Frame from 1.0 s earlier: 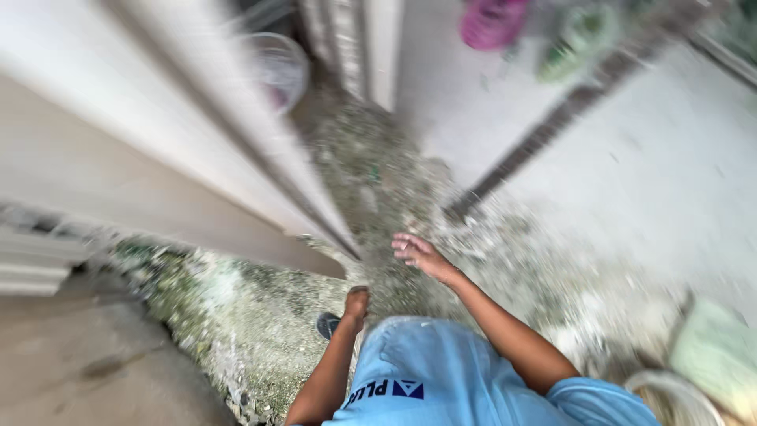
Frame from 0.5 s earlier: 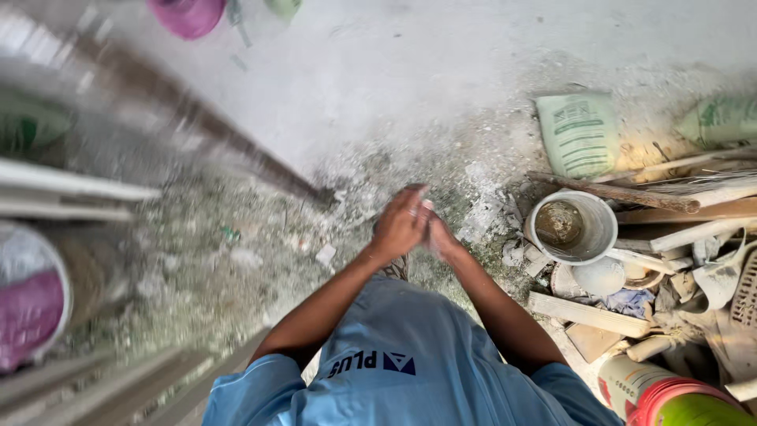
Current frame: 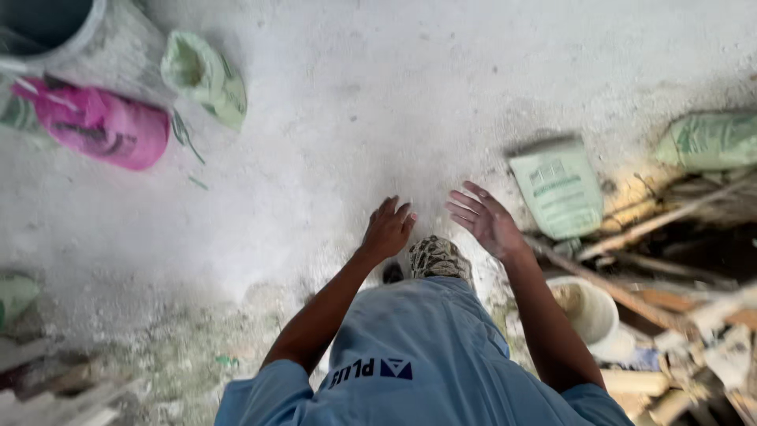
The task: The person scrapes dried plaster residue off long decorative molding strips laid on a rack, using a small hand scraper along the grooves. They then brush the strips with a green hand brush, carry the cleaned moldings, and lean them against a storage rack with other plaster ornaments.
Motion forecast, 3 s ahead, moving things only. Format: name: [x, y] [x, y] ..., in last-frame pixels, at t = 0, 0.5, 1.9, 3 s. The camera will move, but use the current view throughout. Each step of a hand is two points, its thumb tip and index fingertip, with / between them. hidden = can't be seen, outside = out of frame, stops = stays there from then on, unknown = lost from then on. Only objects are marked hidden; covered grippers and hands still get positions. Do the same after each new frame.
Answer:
left hand: [415, 217]/[408, 205] outside outside outside
right hand: [477, 192]/[461, 183] outside outside outside

